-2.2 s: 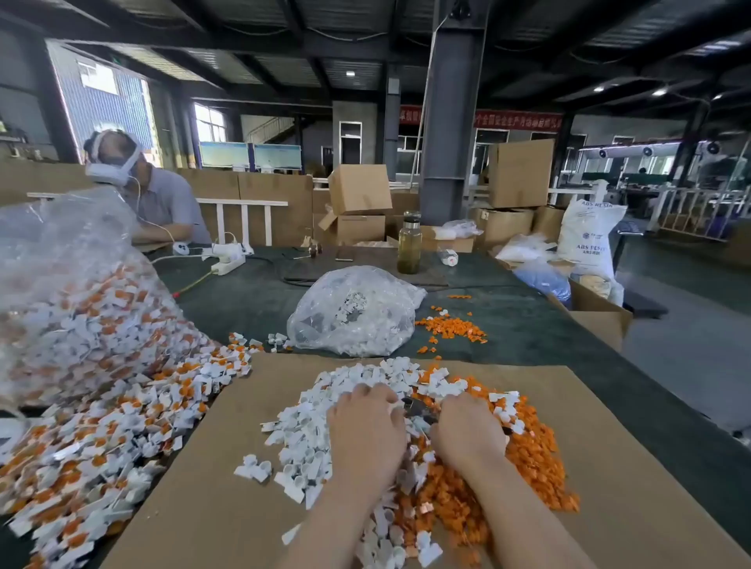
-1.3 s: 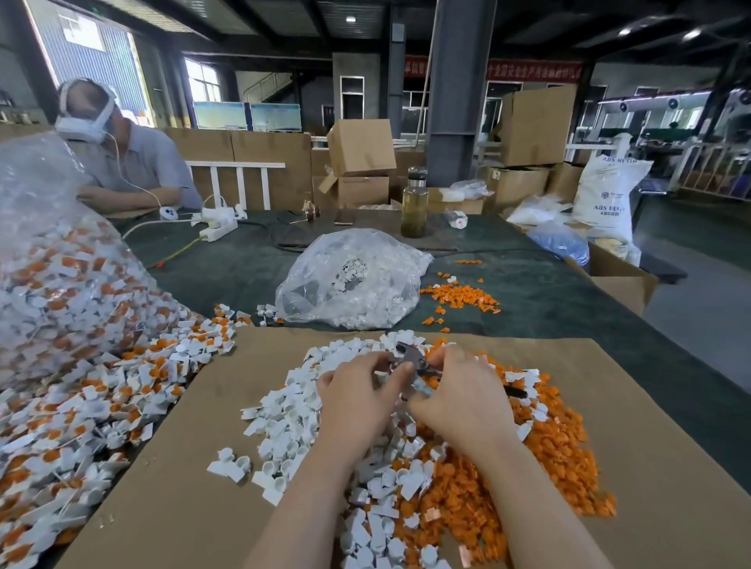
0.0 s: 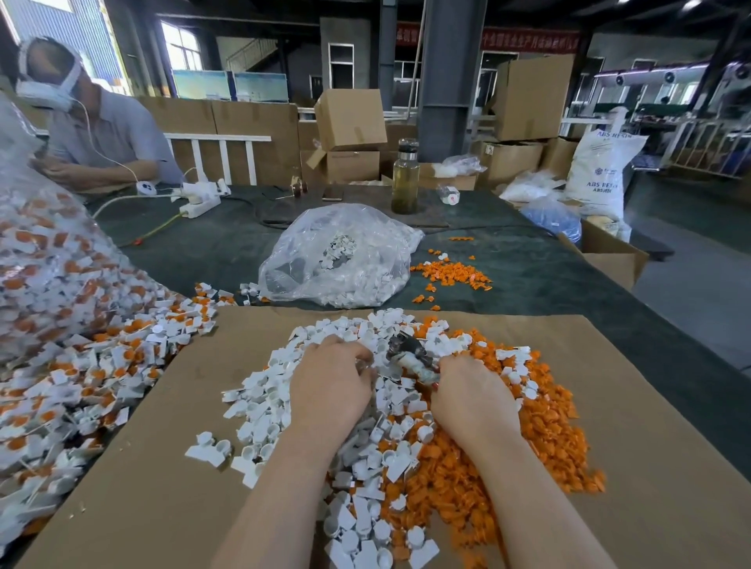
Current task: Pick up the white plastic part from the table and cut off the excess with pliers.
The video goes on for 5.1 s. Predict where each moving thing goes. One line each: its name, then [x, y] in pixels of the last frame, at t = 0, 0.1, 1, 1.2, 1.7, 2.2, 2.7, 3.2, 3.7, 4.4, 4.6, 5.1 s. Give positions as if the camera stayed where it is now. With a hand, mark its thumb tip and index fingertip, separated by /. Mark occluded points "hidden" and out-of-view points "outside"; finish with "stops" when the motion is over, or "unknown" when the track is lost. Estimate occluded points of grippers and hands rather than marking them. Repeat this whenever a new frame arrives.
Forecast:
red-handled pliers wrapped in tape: [420, 365] [420, 365] [433, 340] [441, 329] [450, 326] [448, 328] [446, 328] [432, 331] [430, 345] [421, 356] [419, 353] [431, 347]
small white plastic part with orange insert: hidden hidden hidden hidden [403, 337] [409, 333] [412, 333] [405, 331] [385, 320] [383, 319] [380, 317] [208, 353]
left hand: [369, 359]/[371, 348] [372, 358]/[374, 351] [395, 330]/[393, 333] [395, 336]/[387, 323] [413, 342]/[402, 335] [416, 341]/[409, 331] [423, 335]/[416, 328] [411, 334]/[404, 329] [387, 325]/[384, 316] [386, 324]/[383, 316] [384, 323]/[380, 315] [212, 353]/[216, 347]
right hand: [447, 380]/[439, 379] [446, 382]/[437, 379] [434, 358]/[431, 349] [438, 351]/[436, 330] [414, 335]/[423, 333] [424, 331]/[436, 344] [420, 336]/[433, 347] [417, 343]/[420, 354] [420, 367]/[426, 367] [426, 380]/[414, 384] [425, 378]/[418, 382] [434, 368]/[438, 373]

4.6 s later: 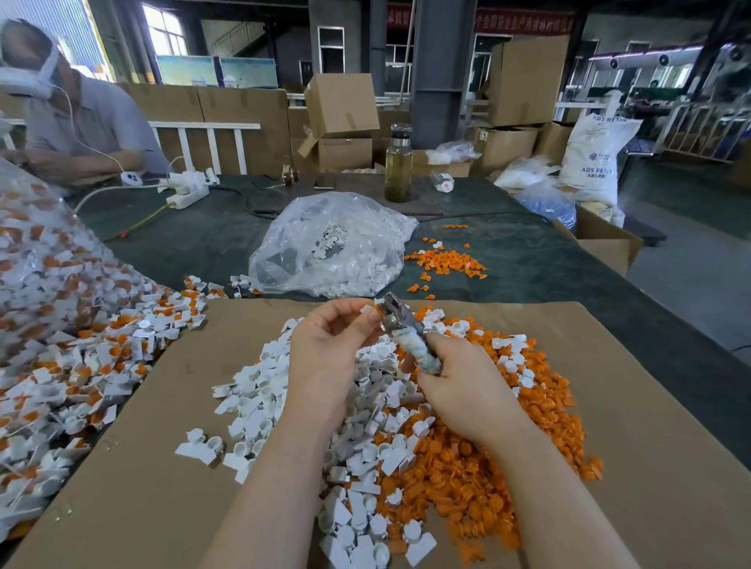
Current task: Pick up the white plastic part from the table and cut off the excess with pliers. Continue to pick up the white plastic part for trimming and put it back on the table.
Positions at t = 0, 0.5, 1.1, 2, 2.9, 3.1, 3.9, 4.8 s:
red-handled pliers wrapped in tape: [414, 344] [427, 337] [419, 337] [425, 339] [429, 340] [434, 323] [438, 308] [447, 296]
small white plastic part with orange insert: [373, 309] [197, 348] [178, 356] stops
left hand: [377, 314]/[374, 306] [201, 348]/[205, 342] [376, 329]/[380, 316] [362, 359]/[329, 337] [371, 353]/[368, 335] [371, 354]/[371, 333] [379, 365]/[390, 340] [382, 328]/[388, 323]
right hand: [421, 369]/[414, 373] [430, 359]/[433, 363] [420, 357]/[427, 348] [442, 363]/[448, 358] [441, 357]/[447, 358] [432, 342]/[439, 350] [427, 335]/[427, 339] [426, 322]/[424, 326]

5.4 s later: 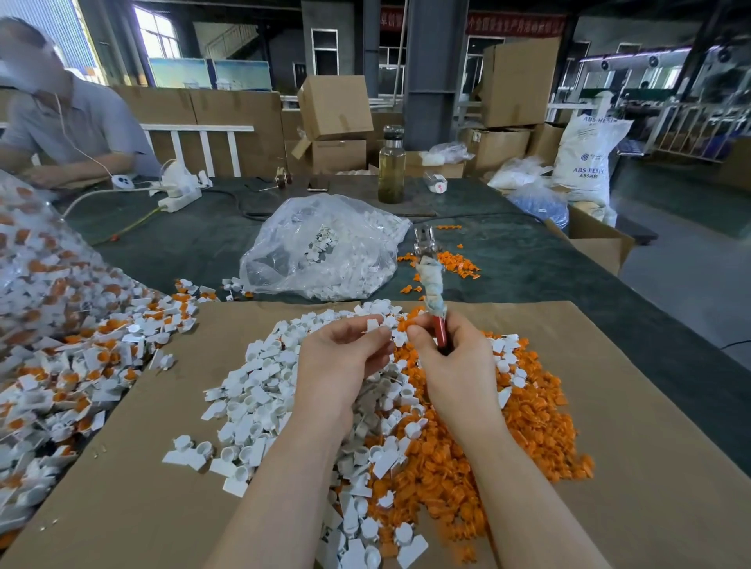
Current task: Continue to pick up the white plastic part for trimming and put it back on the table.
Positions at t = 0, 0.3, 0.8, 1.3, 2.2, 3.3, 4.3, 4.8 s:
red-handled pliers wrapped in tape: [433, 293] [426, 294] [429, 295] [422, 296] [419, 299] [390, 348] [420, 345] [407, 354]
small white plastic part with orange insert: [373, 325] [383, 324] [400, 321] [399, 324] [375, 317] [337, 308] [255, 333] [216, 346]
left hand: [389, 329]/[382, 320] [393, 330]/[383, 321] [410, 328]/[401, 320] [406, 326]/[404, 322] [373, 318]/[371, 315] [339, 313]/[338, 309] [223, 314]/[225, 311] [376, 367]/[364, 354]
right hand: [409, 321]/[412, 324] [407, 322]/[411, 323] [413, 322]/[417, 326] [410, 324]/[411, 332] [404, 339]/[400, 339] [406, 385]/[400, 388] [434, 364]/[439, 373] [431, 373]/[436, 375]

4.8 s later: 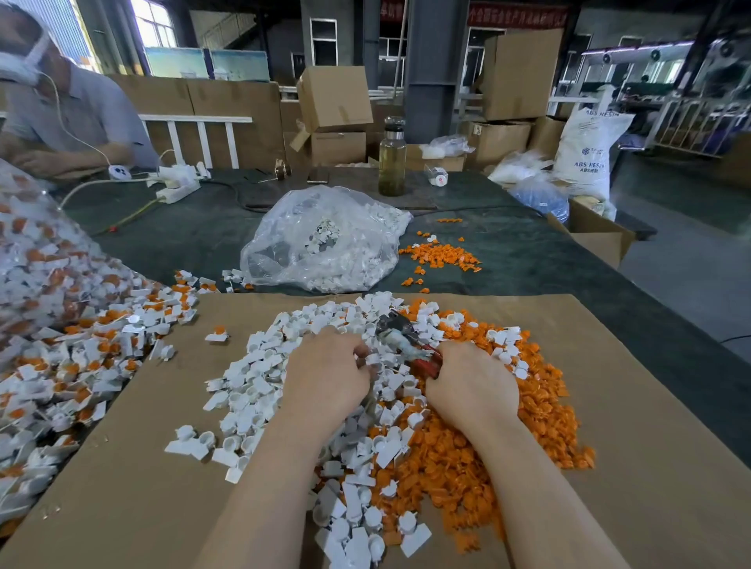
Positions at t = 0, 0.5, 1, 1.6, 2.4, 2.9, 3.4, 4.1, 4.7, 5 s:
red-handled pliers wrapped in tape: [410, 346] [402, 348] [428, 318] [420, 300] [425, 293] [422, 290] [425, 290] [408, 329] [393, 340] [390, 339]
small white plastic part with orange insert: hidden hidden hidden [386, 325] [405, 319] [403, 314] [400, 313] [357, 299] [343, 299] [340, 300]
left hand: [378, 359]/[366, 346] [364, 343]/[369, 351] [377, 362]/[385, 353] [391, 327]/[388, 324] [412, 323]/[414, 323] [405, 319]/[406, 321] [399, 315]/[399, 315] [359, 303]/[356, 304] [345, 303]/[344, 303] [342, 303]/[342, 303]
right hand: [433, 365]/[438, 366] [425, 370]/[430, 366] [424, 339]/[431, 345] [408, 328]/[410, 323] [413, 321]/[415, 315] [412, 322]/[412, 321] [408, 320]/[408, 334] [403, 376]/[399, 366] [408, 385]/[401, 380] [406, 379]/[403, 380]

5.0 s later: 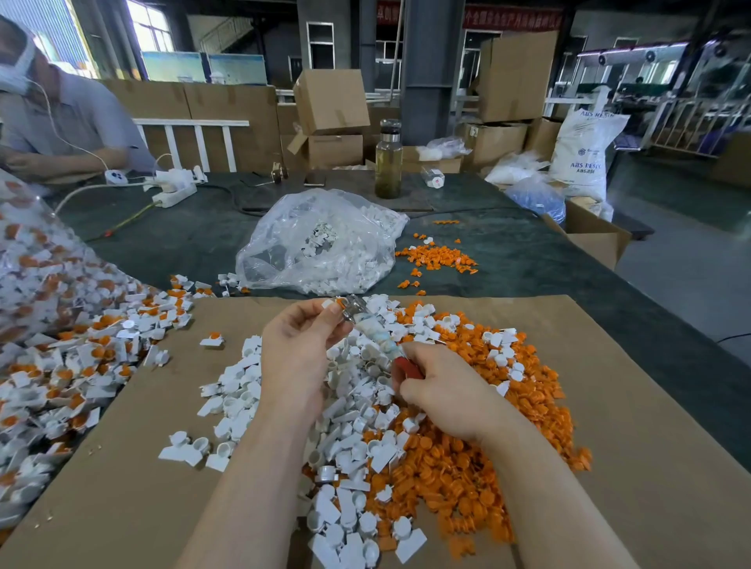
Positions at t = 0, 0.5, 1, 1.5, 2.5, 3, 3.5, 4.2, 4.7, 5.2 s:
red-handled pliers wrapped in tape: [385, 343] [427, 312] [444, 313] [423, 341] [418, 352] [417, 354] [419, 350] [420, 348] [427, 328] [424, 297]
small white plastic part with orange insert: [333, 304] [190, 337] [182, 342] [173, 347] stops
left hand: [337, 307]/[336, 307] [196, 333]/[201, 328] [194, 321]/[199, 320] [366, 370]/[354, 348] [359, 351]/[354, 358] [351, 333]/[359, 343] [351, 336]/[359, 337] [372, 359]/[373, 359] [381, 369]/[377, 365] [393, 329]/[388, 329]
right hand: [401, 382]/[398, 384] [426, 343]/[427, 351] [442, 341]/[448, 358] [442, 368]/[444, 374] [438, 376]/[443, 373] [444, 378]/[447, 375] [442, 379]/[444, 371] [445, 375]/[445, 370] [436, 347]/[443, 358] [406, 323]/[411, 328]

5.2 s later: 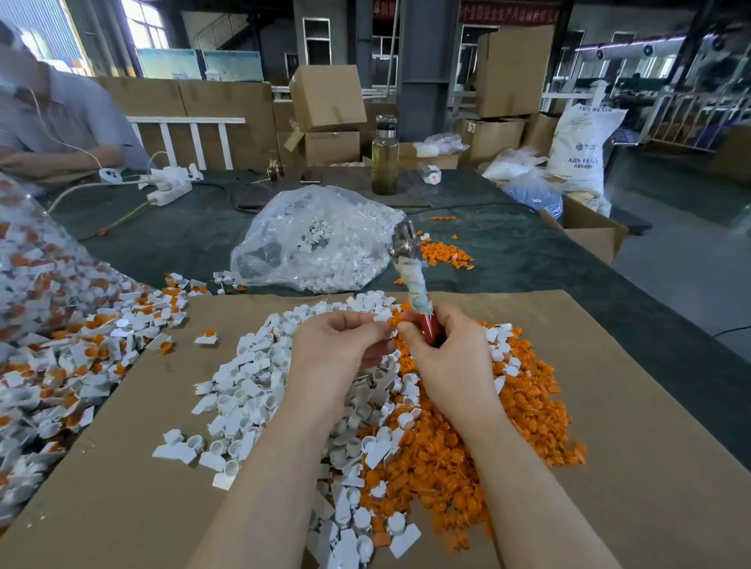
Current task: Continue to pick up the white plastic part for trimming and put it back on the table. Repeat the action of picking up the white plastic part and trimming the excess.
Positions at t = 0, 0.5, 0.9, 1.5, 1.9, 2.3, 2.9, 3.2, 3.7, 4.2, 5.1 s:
red-handled pliers wrapped in tape: [418, 292] [426, 290] [419, 288] [414, 285] [412, 294] [402, 331] [399, 318] [411, 293] [414, 293] [402, 327] [383, 338]
small white plastic part with orange insert: [385, 319] [399, 316] [398, 319] [386, 312] [376, 310] [342, 298] [350, 304] [387, 312] [391, 312] [341, 298] [333, 297]
left hand: [387, 325]/[382, 325] [405, 319]/[401, 317] [399, 321]/[399, 318] [383, 313]/[382, 315] [375, 310]/[375, 313] [341, 300]/[344, 301] [350, 301]/[350, 305] [382, 313]/[380, 314] [384, 312]/[385, 311] [340, 300]/[343, 302] [334, 302]/[338, 300]
right hand: [400, 319]/[405, 324] [409, 311]/[416, 316] [408, 319]/[415, 332] [398, 310]/[399, 323] [394, 325]/[399, 333] [393, 369]/[411, 365] [390, 349]/[404, 359] [396, 317]/[408, 333] [398, 316]/[409, 331] [391, 366]/[400, 363] [394, 370]/[388, 376]

